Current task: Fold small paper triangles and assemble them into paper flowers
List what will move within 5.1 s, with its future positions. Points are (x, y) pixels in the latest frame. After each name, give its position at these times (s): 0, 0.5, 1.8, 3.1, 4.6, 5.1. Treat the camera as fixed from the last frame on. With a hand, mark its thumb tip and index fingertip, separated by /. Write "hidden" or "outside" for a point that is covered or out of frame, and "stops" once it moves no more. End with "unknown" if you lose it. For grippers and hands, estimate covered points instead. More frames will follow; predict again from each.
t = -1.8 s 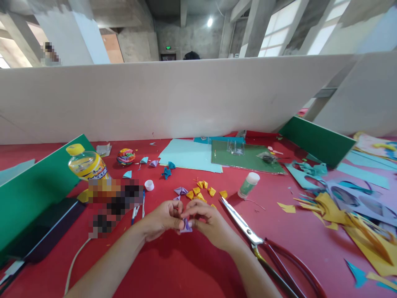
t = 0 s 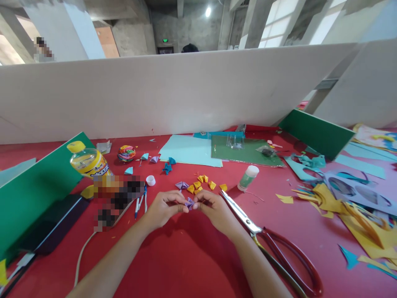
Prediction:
left hand: (190, 208)/(189, 208) (192, 204)/(188, 204) (187, 199)/(182, 198) (188, 199)/(188, 192) (194, 208)/(189, 203) (194, 207)/(191, 199)
right hand: (195, 203)/(195, 206) (195, 202)/(194, 202) (194, 201)/(195, 201) (194, 201)/(194, 199) (208, 280)/(194, 287) unknown

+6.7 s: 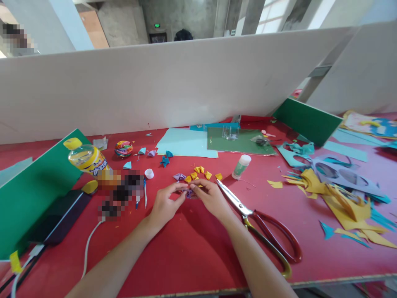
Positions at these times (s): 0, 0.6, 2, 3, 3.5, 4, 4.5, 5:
left hand: (185, 192)/(187, 186) (184, 191)/(184, 181) (189, 195)/(192, 198) (182, 191)/(185, 181) (185, 192)/(185, 181) (188, 195)/(186, 190) (189, 198)/(184, 195) (187, 194)/(184, 191)
right hand: (192, 186)/(187, 183) (193, 191)/(190, 192) (191, 189)/(190, 195) (193, 189)/(190, 192) (192, 191)/(188, 192) (193, 188)/(189, 189) (194, 191)/(188, 191) (195, 184)/(192, 186)

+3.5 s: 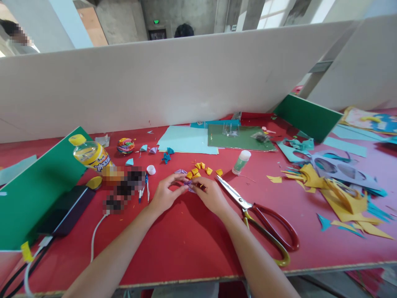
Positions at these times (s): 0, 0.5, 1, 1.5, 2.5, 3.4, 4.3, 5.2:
purple folded paper flower piece: (190, 186) (189, 186) (191, 188) (190, 187) (186, 186) (190, 184) (188, 186) (188, 194)
left hand: (187, 186)/(186, 175) (189, 189)/(187, 184) (190, 191)/(185, 189) (188, 187)/(185, 185) (186, 188)/(185, 180) (185, 187)/(187, 181) (187, 188)/(188, 181) (183, 185)/(181, 187)

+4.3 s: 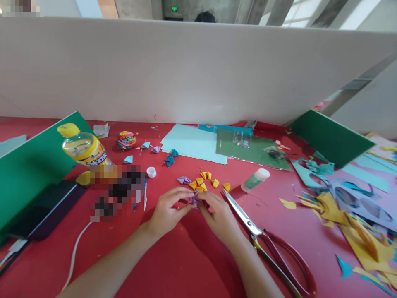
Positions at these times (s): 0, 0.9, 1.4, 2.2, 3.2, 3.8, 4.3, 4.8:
purple folded paper flower piece: (195, 201) (193, 210) (205, 202) (194, 211) (193, 210) (192, 214) (194, 212) (199, 204)
left hand: (193, 204)/(195, 196) (189, 200)/(186, 201) (198, 207)/(195, 194) (187, 198)/(189, 190) (187, 197)/(186, 196) (188, 197)/(185, 197) (191, 198)/(189, 194) (186, 191)/(191, 191)
right hand: (199, 202)/(192, 200) (198, 207)/(190, 208) (208, 195)/(202, 191) (197, 206)/(188, 197) (196, 207)/(190, 194) (194, 209)/(187, 195) (197, 207)/(189, 196) (202, 198)/(200, 185)

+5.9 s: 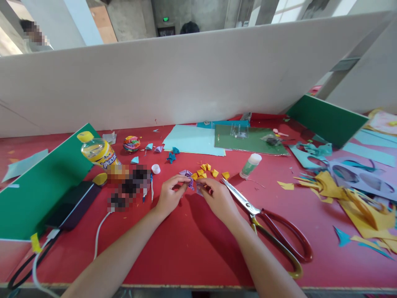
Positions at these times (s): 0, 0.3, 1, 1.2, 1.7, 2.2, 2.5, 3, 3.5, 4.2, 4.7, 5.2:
purple folded paper flower piece: (199, 190) (199, 190) (197, 194) (197, 193) (194, 198) (196, 197) (194, 199) (195, 198) (204, 200) (198, 205) (196, 201) (193, 202)
purple folded paper petal: (190, 184) (190, 183) (195, 188) (190, 184) (188, 182) (189, 183) (186, 179) (194, 177) (193, 182) (197, 190) (193, 186) (196, 189)
left hand: (187, 183)/(190, 182) (187, 183)/(189, 183) (194, 188)/(195, 186) (190, 183)/(191, 181) (188, 183)/(190, 177) (187, 182)/(189, 180) (186, 181)/(188, 177) (188, 183)/(189, 181) (194, 186)/(192, 179) (197, 192)/(198, 188) (188, 185)/(191, 180) (192, 185)/(192, 184)
right hand: (202, 186)/(195, 184) (201, 186)/(195, 184) (202, 184)/(199, 185) (201, 187)/(198, 187) (198, 192)/(192, 189) (200, 193)/(193, 189) (198, 195)/(188, 185) (199, 193)/(188, 183) (208, 190)/(203, 181) (202, 196)/(195, 189) (200, 195)/(193, 183) (198, 195)/(191, 183)

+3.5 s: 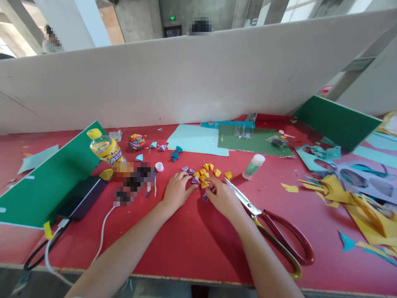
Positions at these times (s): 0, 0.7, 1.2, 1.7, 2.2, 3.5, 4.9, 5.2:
purple folded paper flower piece: (205, 198) (199, 203) (198, 199) (195, 200) (203, 200) (199, 189) (194, 186) (197, 189)
purple folded paper petal: (195, 180) (199, 188) (195, 184) (198, 187) (200, 187) hidden hidden hidden
left hand: (197, 184)/(195, 177) (199, 190)/(200, 186) (191, 183)/(193, 178) (194, 183)/(194, 182) (198, 191)/(201, 187) (198, 185)/(198, 185) (194, 181)/(195, 181) (196, 185)/(199, 187)
right hand: (210, 189)/(205, 180) (204, 195)/(198, 187) (202, 193)/(196, 181) (200, 193)/(193, 181) (200, 194)/(194, 185) (202, 180)/(201, 184) (200, 184)/(197, 185) (202, 187)/(199, 190)

